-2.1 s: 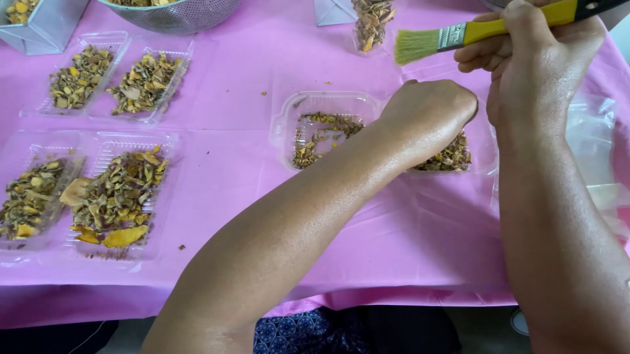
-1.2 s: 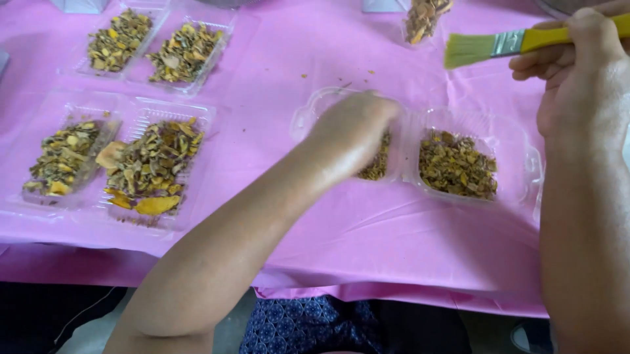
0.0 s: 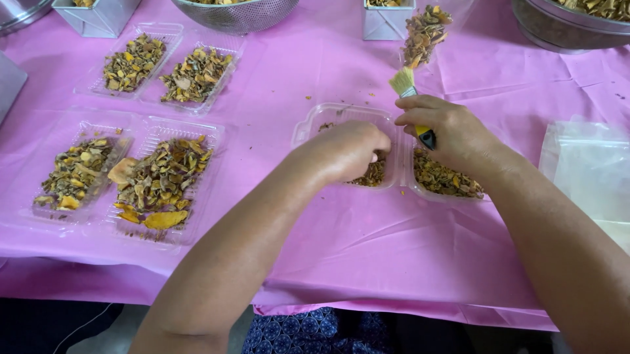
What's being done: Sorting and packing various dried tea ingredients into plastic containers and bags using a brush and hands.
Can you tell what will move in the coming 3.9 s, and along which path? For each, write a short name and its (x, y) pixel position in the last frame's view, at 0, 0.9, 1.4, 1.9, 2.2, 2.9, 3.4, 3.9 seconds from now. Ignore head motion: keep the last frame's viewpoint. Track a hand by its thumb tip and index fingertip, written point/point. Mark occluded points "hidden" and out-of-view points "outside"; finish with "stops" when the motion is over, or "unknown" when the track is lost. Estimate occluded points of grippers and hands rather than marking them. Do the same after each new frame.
yellow-handled brush: (414, 110) (418, 110) (419, 108) (476, 112) (444, 125) (445, 129) (535, 76) (554, 69)
pinch of dried tea bits: hidden hidden hidden (359, 149) (361, 135) (364, 131) hidden hidden
left hand: (373, 164)/(386, 160) (350, 178)/(372, 171) (335, 174)/(356, 166) (352, 151)/(362, 145) (363, 136)/(361, 127) (364, 125)/(365, 118) (424, 139)/(424, 130) (466, 169)/(475, 168)
right hand: (401, 131)/(397, 127) (438, 139)/(401, 124) (418, 135)/(400, 121) (469, 91)/(457, 108) (441, 109)/(427, 116) (437, 107)/(429, 126) (538, 53)/(536, 69) (559, 44)/(548, 64)

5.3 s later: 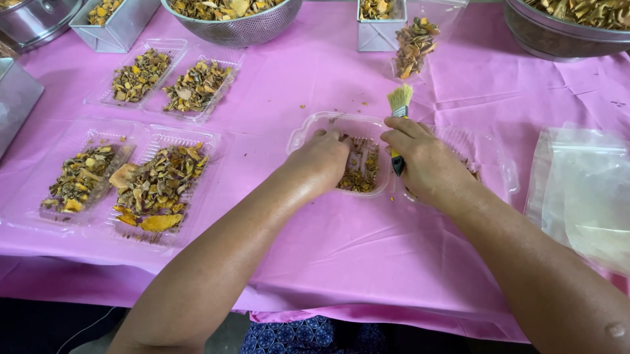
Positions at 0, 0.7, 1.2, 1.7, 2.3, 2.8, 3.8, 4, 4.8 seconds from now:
yellow-handled brush: (399, 131) (397, 132) (398, 131) (396, 132) (396, 131) (396, 131) (411, 124) (402, 151) (420, 137)
pinch of dried tea bits: hidden hidden hidden hidden hidden hidden (352, 155) (334, 137) (342, 139)
left hand: (333, 161)/(343, 156) (356, 159)/(370, 164) (324, 155)/(338, 153) (340, 157)/(362, 150) (320, 165)/(327, 163) (333, 188)/(342, 166) (344, 161)/(355, 158) (329, 143)/(343, 140) (347, 136)/(351, 130)
right hand: (386, 151)/(384, 144) (383, 150)/(386, 148) (385, 150)/(388, 149) (382, 151)/(386, 151) (383, 154)/(388, 156) (386, 152)/(388, 154) (402, 139)/(392, 132) (406, 184)/(390, 178) (414, 118)/(399, 127)

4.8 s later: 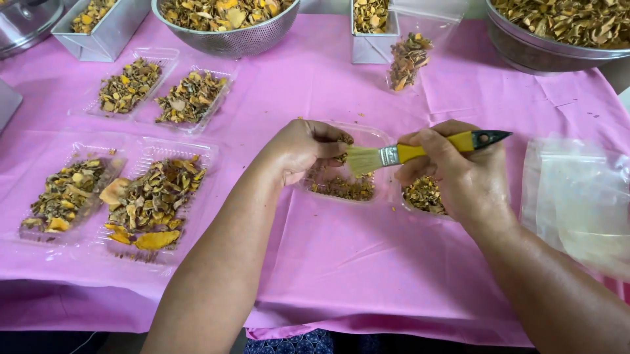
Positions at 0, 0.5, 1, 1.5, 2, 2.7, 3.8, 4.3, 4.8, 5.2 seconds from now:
yellow-handled brush: (425, 149) (431, 139) (431, 141) (465, 122) (524, 91) (491, 98) (396, 142) (396, 143) (398, 143) (400, 145)
pinch of dried tea bits: (343, 150) (342, 155) (344, 146) (343, 142) (452, 164) hidden hidden hidden hidden hidden
left hand: (347, 148)/(351, 141) (348, 148)/(346, 140) (349, 147)/(347, 138) (348, 148)/(349, 140) (450, 167)/(453, 164) (356, 156)/(407, 154) (354, 165)/(365, 155) (358, 166)/(366, 168) (344, 156)/(358, 162) (338, 192)/(343, 196)
right hand: (420, 132)/(404, 140) (427, 124)/(416, 128) (428, 125)/(418, 134) (459, 103)/(455, 118) (528, 72)/(515, 88) (479, 95)/(477, 93) (402, 166)/(387, 160) (407, 172)/(392, 167) (408, 172)/(396, 167) (401, 168)/(393, 169)

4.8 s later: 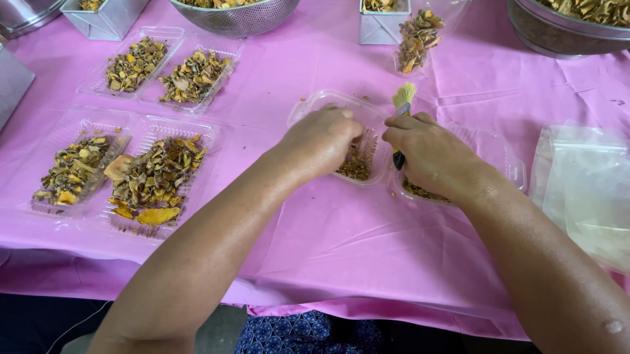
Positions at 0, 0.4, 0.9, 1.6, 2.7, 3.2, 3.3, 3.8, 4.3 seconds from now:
yellow-handled brush: (402, 126) (404, 128) (402, 129) (402, 128) (403, 128) (403, 127) (403, 128) (404, 129) (415, 124)
left hand: (344, 137)/(358, 143) (337, 173)/(343, 178) (352, 157)/(349, 157) (332, 143)/(328, 137) (365, 187)/(364, 165) (372, 177)/(372, 181) (364, 174)/(365, 185) (372, 178)/(368, 179) (371, 171)/(368, 169)
right hand: (410, 156)/(398, 151) (403, 152)/(395, 152) (406, 155)/(396, 152) (404, 154)/(396, 153) (402, 150)/(397, 153) (401, 149)/(402, 158) (402, 151)/(402, 156) (401, 151)/(399, 155) (420, 148)/(412, 148)

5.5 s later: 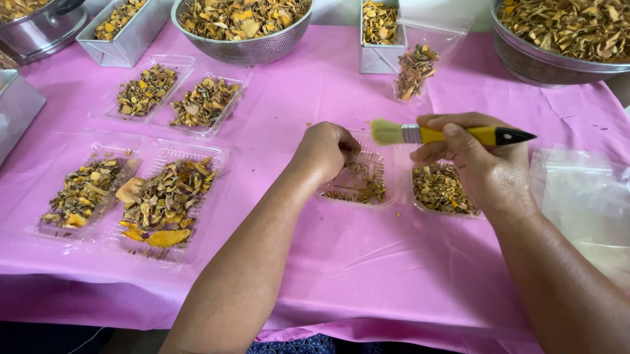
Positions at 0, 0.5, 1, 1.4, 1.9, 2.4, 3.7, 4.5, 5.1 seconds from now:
yellow-handled brush: (451, 135) (439, 145) (456, 130) (459, 130) (438, 148) (534, 97) (409, 144) (401, 152) (400, 154)
pinch of dried tea bits: (351, 157) (357, 148) (357, 143) (358, 144) (358, 143) hidden hidden hidden hidden
left hand: (343, 154)/(360, 151) (362, 146)/(357, 135) (360, 146)/(362, 139) (361, 148)/(362, 140) (360, 147)/(362, 140) (411, 154)/(411, 143) (327, 170)/(329, 169) (358, 185)/(370, 187) (358, 201)/(381, 216)
right hand: (446, 128)/(432, 123) (439, 130)/(424, 136) (459, 117)/(444, 125) (462, 117)/(445, 126) (436, 132)/(428, 146) (539, 85)/(519, 93) (407, 171)/(387, 154) (414, 178)/(390, 172) (407, 180)/(391, 178)

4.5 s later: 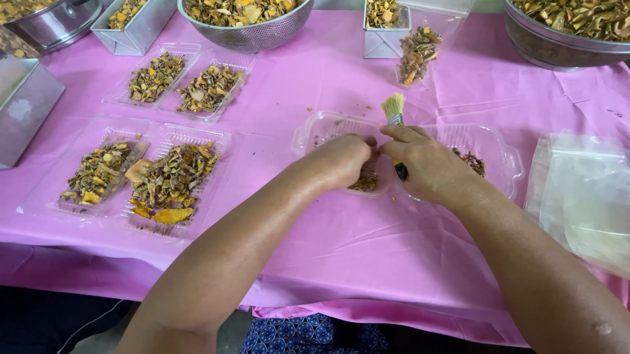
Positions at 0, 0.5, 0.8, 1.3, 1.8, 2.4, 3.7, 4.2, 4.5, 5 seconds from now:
clear clamshell container with fine tea bits: (404, 157) (410, 161) (404, 161) (406, 168) (406, 168) (405, 168) (412, 173) stops
left hand: (353, 168)/(365, 171) (351, 184)/(373, 198) (341, 163)/(350, 170) (342, 170)/(343, 186) (351, 157)/(345, 161) (350, 186)/(356, 192) (365, 186)/(357, 196) (374, 188)/(381, 193) (369, 187)/(380, 186) (362, 167)/(371, 158)
right hand: (409, 163)/(385, 156) (404, 165)/(388, 163) (398, 169)/(388, 166) (395, 171)/(386, 169) (398, 172)/(389, 173) (398, 172)/(390, 171) (397, 171)/(389, 171) (396, 166)/(395, 166) (399, 165)/(395, 167) (401, 165)/(395, 163)

